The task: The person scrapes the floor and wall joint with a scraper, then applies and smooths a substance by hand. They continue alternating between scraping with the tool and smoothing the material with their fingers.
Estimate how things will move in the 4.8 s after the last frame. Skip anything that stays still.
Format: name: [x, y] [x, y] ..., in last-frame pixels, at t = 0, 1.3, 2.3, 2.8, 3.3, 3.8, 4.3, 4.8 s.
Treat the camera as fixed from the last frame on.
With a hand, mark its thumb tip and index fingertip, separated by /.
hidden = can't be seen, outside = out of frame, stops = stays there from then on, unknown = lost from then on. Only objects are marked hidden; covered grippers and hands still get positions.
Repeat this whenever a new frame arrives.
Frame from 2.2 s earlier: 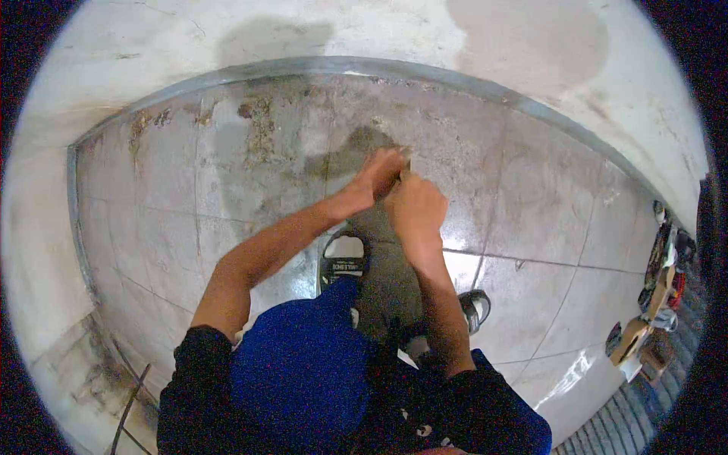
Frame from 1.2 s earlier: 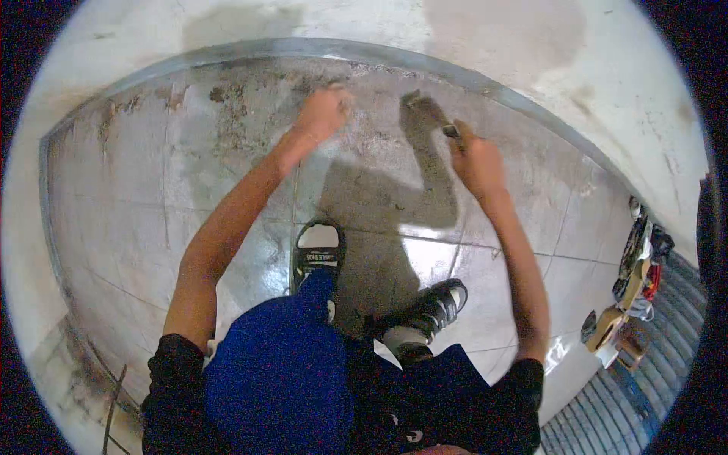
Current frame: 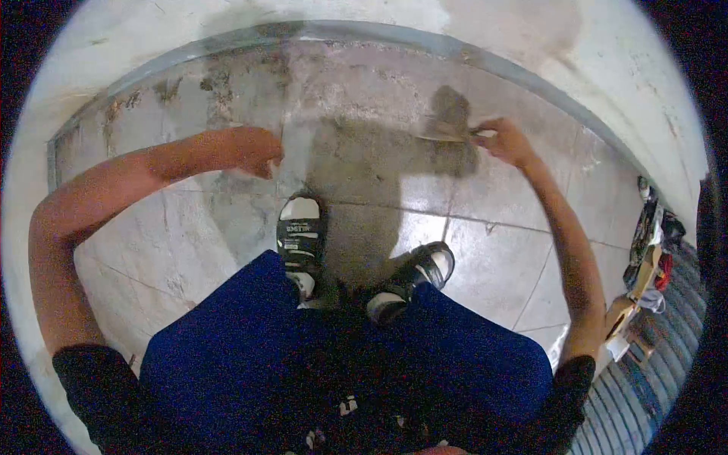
metal hand scraper: [455, 134] [465, 106] [425, 102] [395, 118] [396, 138] [349, 131] [361, 160] [350, 158]
left hand: [269, 172]/[274, 157] [275, 204]/[276, 188] [268, 211]/[267, 195] [266, 213]/[266, 196] [271, 208]/[274, 189] [274, 204]/[277, 187] [273, 208]/[276, 191] [334, 172]/[330, 145]
right hand: [478, 137]/[481, 127] [490, 107]/[492, 104] [447, 105]/[443, 98] [422, 124]/[419, 116] [406, 144]/[406, 140] [375, 152]/[365, 139] [370, 176]/[360, 156] [360, 184]/[358, 161]

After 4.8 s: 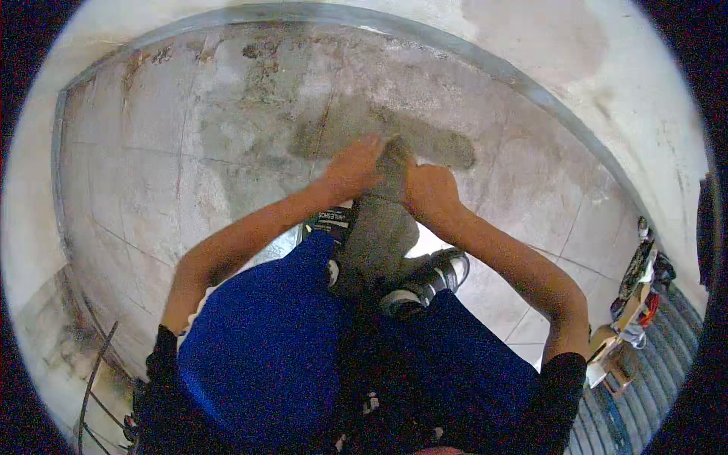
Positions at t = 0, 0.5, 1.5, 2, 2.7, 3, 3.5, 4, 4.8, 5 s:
metal hand scraper: [404, 157] [394, 140] [384, 120] [386, 145] [379, 131] [381, 125] [381, 78] [381, 89] [381, 67] [381, 61]
left hand: [382, 167]/[382, 140] [391, 141]/[390, 130] [382, 127]/[382, 119] [382, 132]/[385, 125] [378, 117]/[379, 114] [375, 111]/[377, 104] [374, 86]/[373, 81] [377, 88]/[381, 80] [383, 73]/[381, 65] [382, 74]/[381, 61]
right hand: [409, 184]/[410, 161] [392, 175]/[393, 163] [380, 156]/[382, 155] [378, 159]/[378, 154] [368, 154]/[372, 157] [366, 142]/[372, 145] [370, 106]/[374, 107] [370, 106]/[374, 107] [375, 86]/[380, 88] [372, 79]/[376, 81]

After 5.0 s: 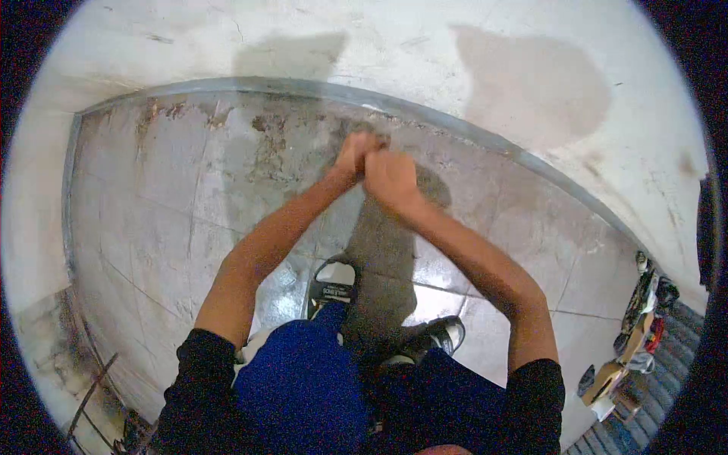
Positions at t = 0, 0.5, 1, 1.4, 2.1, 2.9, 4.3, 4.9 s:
metal hand scraper: [381, 147] [378, 141] [380, 154] [387, 157] [390, 147] [379, 163] [391, 168] [407, 171]
left hand: [381, 159]/[381, 145] [380, 147]/[378, 139] [376, 158]/[381, 145] [384, 155]/[383, 152] [393, 146]/[391, 145] [408, 161]/[409, 158] [399, 156]/[394, 152] [400, 172]/[404, 167]
right hand: [372, 168]/[376, 169] [371, 164]/[373, 160] [373, 173]/[375, 173] [381, 170]/[384, 172] [388, 170]/[389, 161] [381, 172]/[373, 155] [381, 185]/[382, 166] [407, 203]/[413, 181]

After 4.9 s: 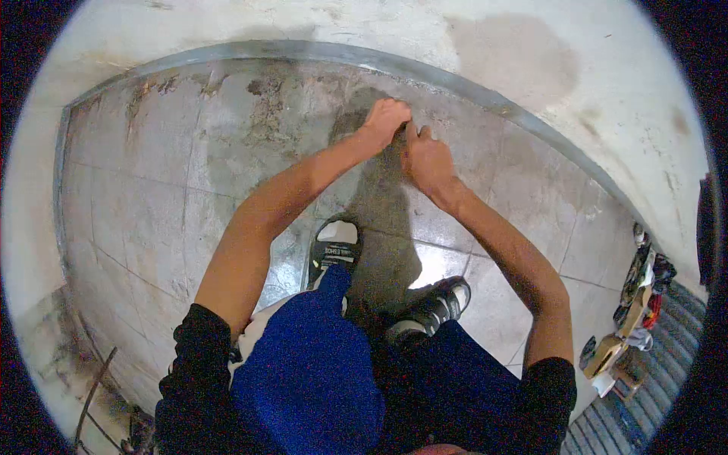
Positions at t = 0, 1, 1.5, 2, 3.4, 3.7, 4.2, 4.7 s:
metal hand scraper: [408, 123] [408, 106] [436, 131] [447, 167] [440, 122] [433, 132] [458, 158] [461, 141]
left hand: [401, 125]/[405, 121] [403, 119]/[409, 93] [399, 138]/[416, 117] [428, 167]/[434, 161] [440, 122]/[443, 123] [435, 134]/[436, 129] [379, 141]/[380, 134] [379, 157]/[380, 152]
right hand: [410, 152]/[415, 131] [411, 134]/[409, 115] [450, 171]/[440, 137] [449, 190]/[449, 176] [443, 142]/[444, 134] [437, 146]/[437, 136] [465, 175]/[465, 165] [473, 173]/[471, 154]

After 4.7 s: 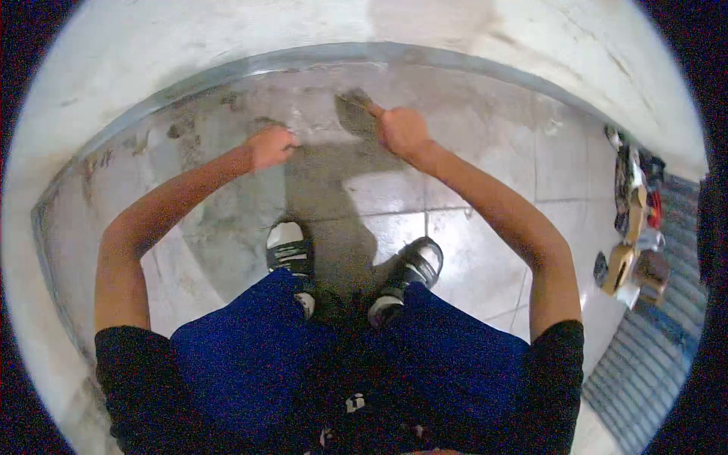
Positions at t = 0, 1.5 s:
metal hand scraper: [362, 104] [458, 156]
left hand: [291, 151]/[293, 146] [261, 192]/[263, 183]
right hand: [386, 130]/[378, 112] [476, 167]/[479, 165]

